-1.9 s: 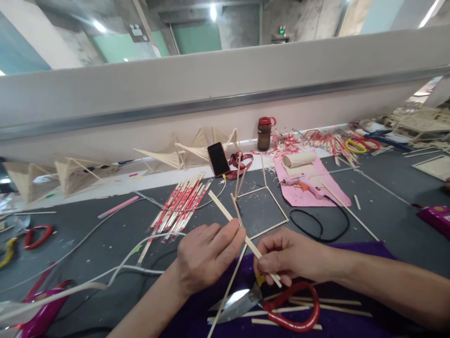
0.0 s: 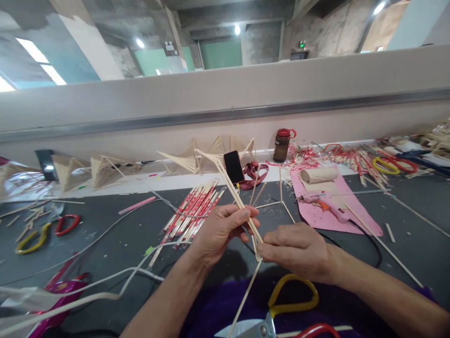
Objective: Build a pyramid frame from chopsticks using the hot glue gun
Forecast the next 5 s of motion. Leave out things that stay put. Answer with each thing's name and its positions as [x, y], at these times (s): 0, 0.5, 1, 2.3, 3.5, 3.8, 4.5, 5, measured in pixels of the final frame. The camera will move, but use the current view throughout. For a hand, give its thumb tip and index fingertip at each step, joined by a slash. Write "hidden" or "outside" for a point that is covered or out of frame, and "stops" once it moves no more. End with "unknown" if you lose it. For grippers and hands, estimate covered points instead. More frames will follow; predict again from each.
pair of bare wooden chopsticks: [241, 207] [277, 242] [289, 238] [262, 189] [255, 191] stops
left hand: [253, 211]/[257, 215] [286, 261]/[285, 281] [291, 265]/[293, 282] [246, 183]/[250, 177] [248, 186]/[250, 181] [248, 186]/[250, 181] [248, 187]/[250, 182] [247, 179]/[250, 167]
right hand: [272, 257]/[258, 257] [289, 227]/[276, 222] [288, 226]/[287, 233] [258, 186]/[257, 191] [252, 189]/[251, 192] stops

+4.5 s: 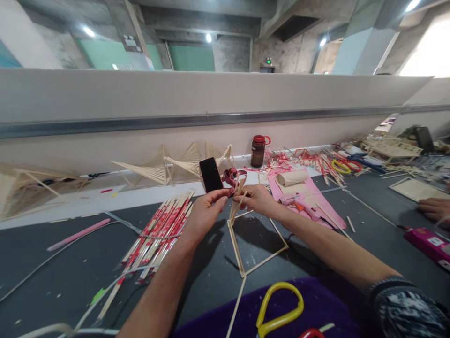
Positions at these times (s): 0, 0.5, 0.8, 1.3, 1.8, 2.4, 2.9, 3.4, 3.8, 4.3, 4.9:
pair of bare wooden chopsticks: [237, 201] [236, 199] [243, 199] [289, 206] [297, 215] [296, 227] stops
single long wooden chopstick: [236, 308] [236, 308] [236, 308] [236, 308] [236, 308] [236, 308] [236, 308] outside outside stops
square chopstick frame with uprights: [257, 240] [257, 240] [257, 240] [257, 240] [257, 240] [257, 240] [257, 240] [257, 240] [257, 240] [271, 236] [267, 233]
left hand: [229, 198]/[231, 193] [227, 190]/[230, 177] [223, 188]/[225, 178] [261, 225]/[266, 217] [225, 246]/[225, 246] [237, 252]/[238, 251] [235, 251]/[238, 251] [237, 313]/[231, 318] [246, 290]/[243, 300] [243, 276]/[238, 283] [240, 272]/[236, 281]
right hand: [234, 199]/[233, 202] [233, 200]/[233, 203] [240, 197]/[240, 201] [287, 198]/[288, 205] [282, 217]/[281, 221] [279, 228]/[283, 229] stops

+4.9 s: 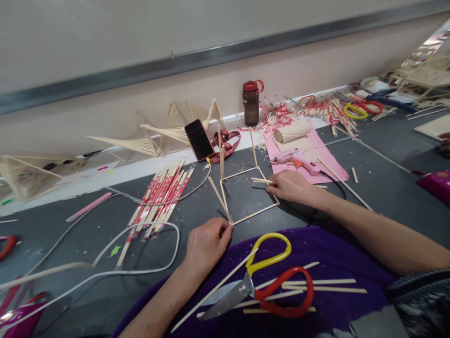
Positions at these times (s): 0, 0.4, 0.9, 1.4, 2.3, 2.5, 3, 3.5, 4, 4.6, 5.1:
pair of bare wooden chopsticks: [288, 184] [288, 184] [287, 186] [293, 187] [288, 196] [288, 202] [288, 201] [289, 201] [323, 149] [281, 166] [265, 173]
square chopstick frame with uprights: [247, 193] [247, 194] [246, 194] [246, 195] [244, 195] [243, 197] [244, 196] [245, 196] [244, 182] stops
left hand: [229, 228]/[227, 235] [229, 225]/[227, 231] [228, 227]/[225, 232] [225, 226]/[221, 231] [219, 233]/[215, 236] [220, 229]/[217, 231] [222, 226]/[222, 231] [223, 226]/[222, 230] [253, 216]/[254, 217] [275, 198]/[279, 201] [270, 196]/[273, 196]
right hand: [269, 187]/[276, 188] [268, 187]/[276, 188] [269, 189]/[275, 190] [276, 194]/[278, 194] [274, 208]/[273, 205] [273, 212]/[276, 210] [274, 212]/[275, 213] [274, 212]/[276, 212] [307, 145]/[287, 164] [268, 170]/[269, 182] [266, 184]/[269, 188]

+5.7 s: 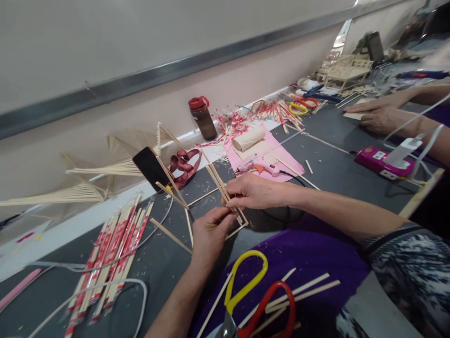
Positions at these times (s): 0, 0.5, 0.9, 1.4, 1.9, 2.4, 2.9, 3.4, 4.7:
pair of bare wooden chopsticks: [225, 194] [224, 196] [225, 197] [225, 198] [225, 197] [226, 197] [229, 201] [227, 196] [230, 207]
left hand: [237, 215]/[238, 212] [236, 213]/[234, 212] [236, 215]/[235, 213] [239, 216]/[237, 214] [240, 217]/[238, 214] [242, 219]/[240, 219] [242, 219]/[240, 221] [241, 219]/[240, 223] [231, 219]/[232, 213]
right hand: [231, 203]/[232, 209] [235, 203]/[234, 207] [236, 201]/[234, 208] [238, 203]/[233, 210] [237, 203]/[234, 209] [238, 202]/[233, 208] [237, 203]/[234, 209] [238, 207]/[234, 211] [231, 215]/[220, 220]

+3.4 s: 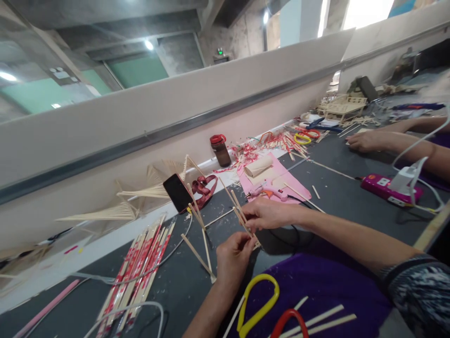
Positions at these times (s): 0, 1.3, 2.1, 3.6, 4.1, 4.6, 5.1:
pair of bare wooden chopsticks: [242, 217] [244, 227] [291, 249] [301, 256] stops
left hand: [254, 240]/[253, 244] [245, 239]/[246, 233] [250, 248]/[253, 248] [251, 253]/[255, 251] [250, 253]/[255, 251] [251, 255]/[256, 253] [257, 259]/[258, 258]
right hand: [251, 227]/[248, 230] [246, 233]/[236, 237] [287, 255]/[296, 254] [295, 189]/[300, 190] [300, 188]/[302, 190] [296, 179]/[299, 179] [284, 188]/[287, 186]

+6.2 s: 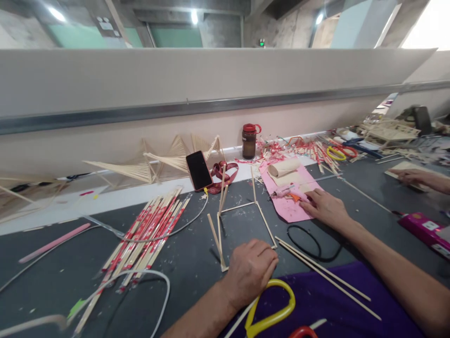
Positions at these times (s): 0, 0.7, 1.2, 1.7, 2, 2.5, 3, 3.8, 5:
pair of bare wooden chopsticks: [323, 272] [323, 272] [323, 272] [323, 272] [323, 272] [323, 272] [323, 272] [323, 272] [336, 275]
pink hot glue gun: [292, 192] [297, 180] [296, 187] [301, 186] [300, 193] [298, 201] [303, 209] [299, 207] [301, 202]
left hand: [276, 261]/[277, 262] [274, 255]/[276, 257] [274, 258]/[277, 257] [268, 252]/[268, 251] [267, 251]/[265, 253] [271, 253]/[268, 252] [268, 251]/[265, 253] [283, 253]/[283, 256] [319, 261]/[317, 264]
right hand: [302, 203]/[304, 197] [308, 192]/[310, 187] [311, 195]/[305, 192] [309, 201]/[311, 202] [307, 204]/[304, 203] [303, 218]/[299, 212] [306, 226]/[301, 222] [307, 213]/[305, 223] [309, 209]/[305, 217]

